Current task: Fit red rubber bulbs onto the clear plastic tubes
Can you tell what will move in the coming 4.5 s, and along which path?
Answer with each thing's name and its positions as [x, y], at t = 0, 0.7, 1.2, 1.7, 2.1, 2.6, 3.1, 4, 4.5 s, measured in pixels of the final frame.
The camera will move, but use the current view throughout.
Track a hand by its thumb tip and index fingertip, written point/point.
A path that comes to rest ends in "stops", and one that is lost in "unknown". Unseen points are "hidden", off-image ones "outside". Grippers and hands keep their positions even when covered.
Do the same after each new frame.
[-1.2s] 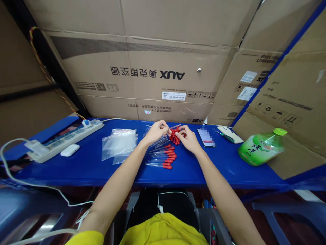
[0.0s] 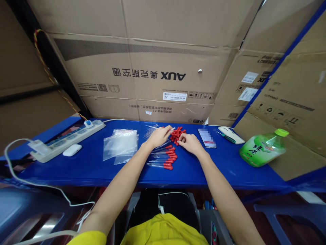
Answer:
red rubber bulb: [179, 140] [179, 139] [178, 130] [180, 129] [180, 129] [177, 131] [179, 129] [178, 131] [178, 131]
left hand: [173, 132]/[173, 133] [173, 132]/[173, 130] [175, 133]/[174, 133] [168, 120]/[176, 127] [166, 122]/[172, 132] [161, 123]/[167, 129] [161, 120]/[169, 129] [158, 118]/[162, 128] [166, 121]/[164, 130]
right hand: [179, 143]/[180, 143] [180, 143]/[179, 141] [180, 133]/[183, 134] [180, 131]/[184, 131] [178, 132]/[182, 132] [175, 134]/[178, 133] [178, 131]/[179, 131] [174, 134]/[174, 134] [175, 134]/[175, 134]

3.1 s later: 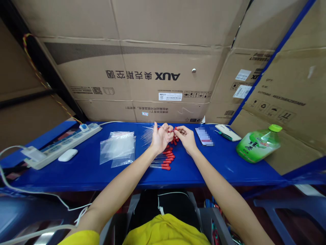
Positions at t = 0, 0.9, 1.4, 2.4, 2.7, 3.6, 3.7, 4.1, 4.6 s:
left hand: [157, 120]/[165, 130] [154, 119]/[159, 129] [162, 121]/[160, 131] [149, 117]/[158, 129] [152, 118]/[158, 130] [154, 119]/[159, 127] [153, 119]/[160, 127] [151, 120]/[155, 128] [152, 121]/[155, 129]
right hand: [174, 131]/[176, 131] [171, 134]/[171, 134] [172, 134]/[172, 134] [171, 133]/[171, 134] [171, 133]/[171, 134] [172, 133]/[170, 133] [172, 133]/[170, 132] [171, 134]/[169, 134] [172, 134]/[168, 136]

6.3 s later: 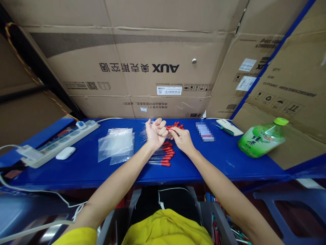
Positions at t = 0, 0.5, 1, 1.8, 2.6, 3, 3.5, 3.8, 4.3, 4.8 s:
clear plastic tube: [158, 125] [157, 124] [157, 124] [158, 125] [157, 124] [157, 125] [154, 145] stops
red rubber bulb: [170, 128] [170, 127] [170, 127] [171, 127] [170, 127] [171, 128] [165, 143] [166, 146] stops
left hand: [152, 118]/[155, 126] [151, 115]/[155, 125] [150, 114]/[156, 123] [151, 117]/[155, 126] [151, 116]/[155, 126] [154, 115]/[158, 123] [145, 116]/[149, 121] [164, 131]/[163, 132] [167, 143]/[166, 140] [167, 143]/[166, 141]
right hand: [170, 131]/[166, 132] [171, 129]/[168, 132] [172, 128]/[170, 131] [171, 130]/[171, 133] [170, 130]/[170, 132] [170, 130]/[170, 129] [164, 142]/[165, 142] [165, 145]/[165, 146] [172, 143]/[170, 143] [171, 142]/[170, 143]

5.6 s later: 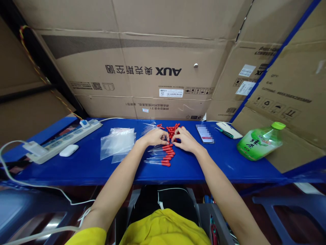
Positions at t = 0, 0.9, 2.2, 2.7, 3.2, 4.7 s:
clear plastic tube: hidden hidden [164, 135] [162, 130] [164, 129] [158, 125]
red rubber bulb: hidden hidden [177, 133] [179, 137] [175, 128] [172, 129]
left hand: [168, 144]/[168, 141] [167, 141]/[166, 141] [174, 135]/[174, 135] [170, 130]/[168, 128] [173, 128]/[170, 127] [153, 115]/[156, 126]
right hand: [173, 144]/[172, 143] [179, 140]/[177, 140] [177, 132]/[178, 131] [181, 141]/[180, 139] [176, 130]/[175, 131] [171, 132]/[172, 131]

